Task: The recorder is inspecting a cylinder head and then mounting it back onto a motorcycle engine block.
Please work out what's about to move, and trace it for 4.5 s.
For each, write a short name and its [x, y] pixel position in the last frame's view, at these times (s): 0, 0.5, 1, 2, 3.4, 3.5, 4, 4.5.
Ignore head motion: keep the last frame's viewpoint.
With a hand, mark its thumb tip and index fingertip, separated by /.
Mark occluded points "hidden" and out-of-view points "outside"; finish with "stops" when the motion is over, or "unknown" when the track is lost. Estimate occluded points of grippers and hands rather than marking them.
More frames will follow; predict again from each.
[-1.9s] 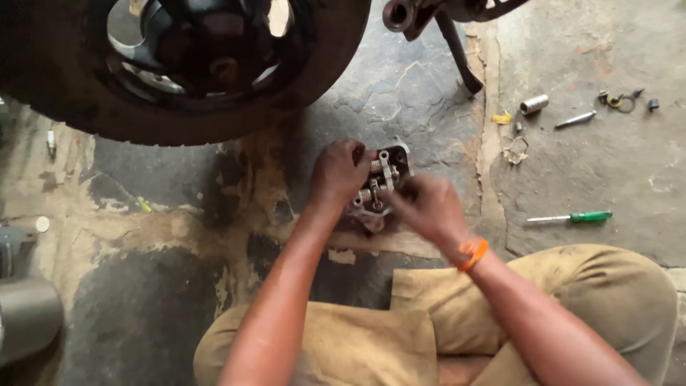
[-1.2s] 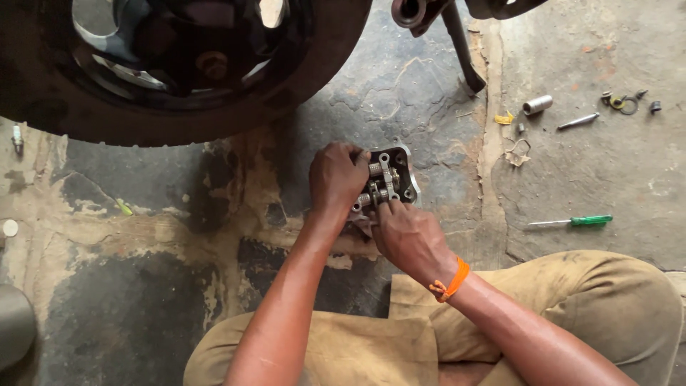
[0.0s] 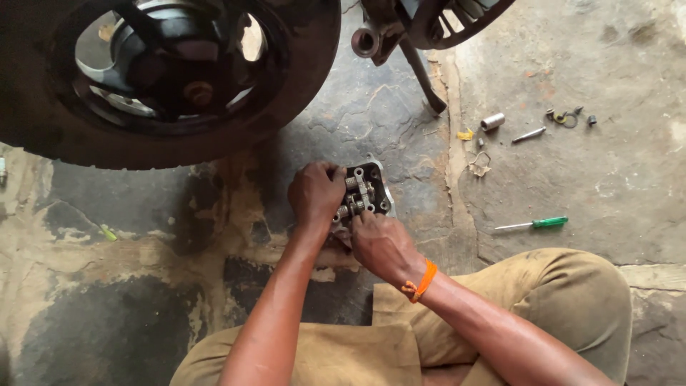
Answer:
left hand: [344, 167]/[337, 171] [343, 169]/[339, 167] [327, 171]/[317, 179] [371, 223]/[345, 174] [378, 216]/[345, 171] [376, 213]/[347, 170] [371, 214]/[345, 167] [373, 217]/[345, 173]
right hand: [357, 235]/[362, 232] [348, 236]/[360, 233] [366, 208]/[374, 202] [371, 206]/[370, 197] stops

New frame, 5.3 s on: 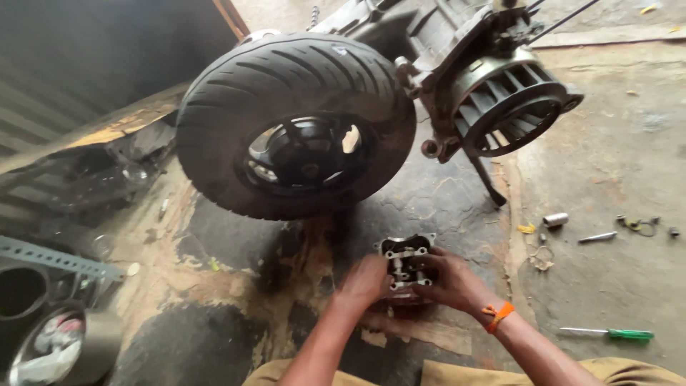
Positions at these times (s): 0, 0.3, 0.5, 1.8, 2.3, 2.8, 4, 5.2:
L-shaped Allen key: hidden hidden hidden hidden hidden hidden [436, 295] [419, 263]
left hand: [390, 277]/[383, 271] [377, 279]/[380, 277] [380, 280]/[382, 278] [376, 279]/[378, 279] [375, 280]/[377, 280] [402, 296]/[367, 257] [379, 289]/[387, 235] [418, 281]/[404, 253]
right hand: [412, 289]/[410, 260] [413, 287]/[408, 262] [413, 290]/[405, 263] [408, 289]/[405, 265] [407, 292]/[405, 268] [436, 236]/[437, 227] [427, 299]/[442, 307] [428, 268]/[424, 261]

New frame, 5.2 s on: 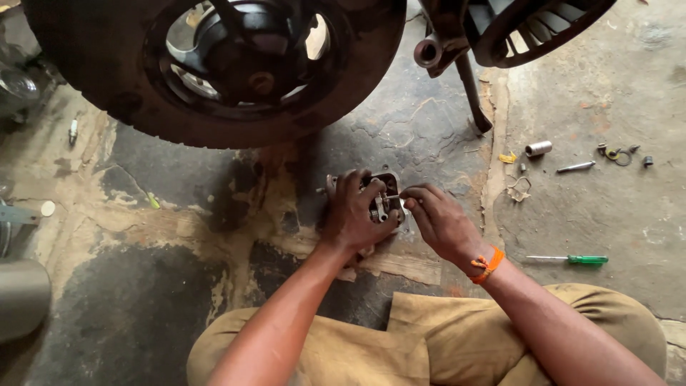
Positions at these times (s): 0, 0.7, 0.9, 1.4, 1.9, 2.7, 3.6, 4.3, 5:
L-shaped Allen key: [399, 197] [396, 196] [392, 193] [395, 199] [397, 196] [387, 168] [396, 191] [407, 201] [395, 196]
right hand: [408, 203]/[404, 195] [402, 211]/[396, 199] [404, 201]/[399, 184] [402, 210]/[400, 195] [402, 194]/[400, 190] [381, 155]/[399, 173] [399, 197]/[401, 190] [395, 201]/[396, 196] [401, 197]/[396, 191]

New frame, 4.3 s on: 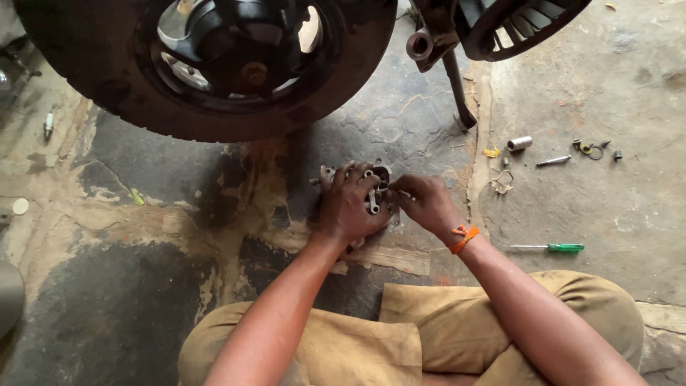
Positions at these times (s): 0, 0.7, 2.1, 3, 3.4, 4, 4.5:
L-shaped Allen key: [402, 193] [391, 188] [397, 146] [402, 193] [409, 185] [402, 187] [400, 199]
left hand: [389, 209]/[378, 182] [390, 207]/[377, 180] [384, 204]/[371, 162] [382, 198]/[379, 164] [387, 199]/[381, 182] stops
right hand: [390, 193]/[391, 189] [396, 190]/[392, 184] [394, 155]/[404, 160] [404, 195]/[403, 197] [417, 185]/[413, 184] [409, 193]/[411, 193] [401, 204]/[403, 206]

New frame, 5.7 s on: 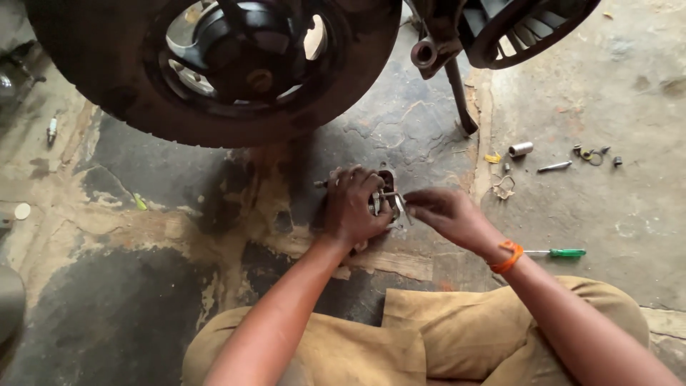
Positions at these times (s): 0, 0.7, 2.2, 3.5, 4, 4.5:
L-shaped Allen key: [401, 205] [399, 195] [395, 183] [400, 196] [398, 197] [397, 201]
right hand: [413, 212]/[405, 197] [402, 227]/[402, 198] [410, 178]/[391, 170] [407, 201]/[405, 209] [403, 204]/[401, 208] [401, 192]/[399, 191]

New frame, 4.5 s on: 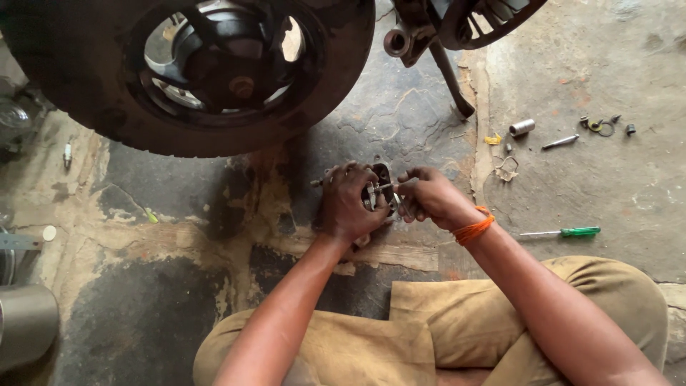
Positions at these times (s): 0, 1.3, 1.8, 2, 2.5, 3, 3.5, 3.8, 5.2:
L-shaped Allen key: [396, 194] [388, 182] [383, 154] [387, 153] [410, 182] [396, 182] [399, 175] [399, 171] [402, 170]
left hand: [377, 195]/[373, 178] [377, 194]/[371, 175] [376, 193]/[370, 178] [378, 194]/[371, 176] [377, 192]/[369, 170] [393, 199]/[370, 166] [384, 207]/[319, 165] [378, 217]/[317, 167] [382, 222]/[326, 163]
right hand: [398, 185]/[398, 184] [388, 175]/[403, 185] [374, 158]/[392, 177] [376, 160]/[392, 178] [406, 204]/[397, 165] [403, 189]/[400, 180] [403, 180]/[396, 173] [404, 174]/[399, 168] [411, 164]/[406, 162]

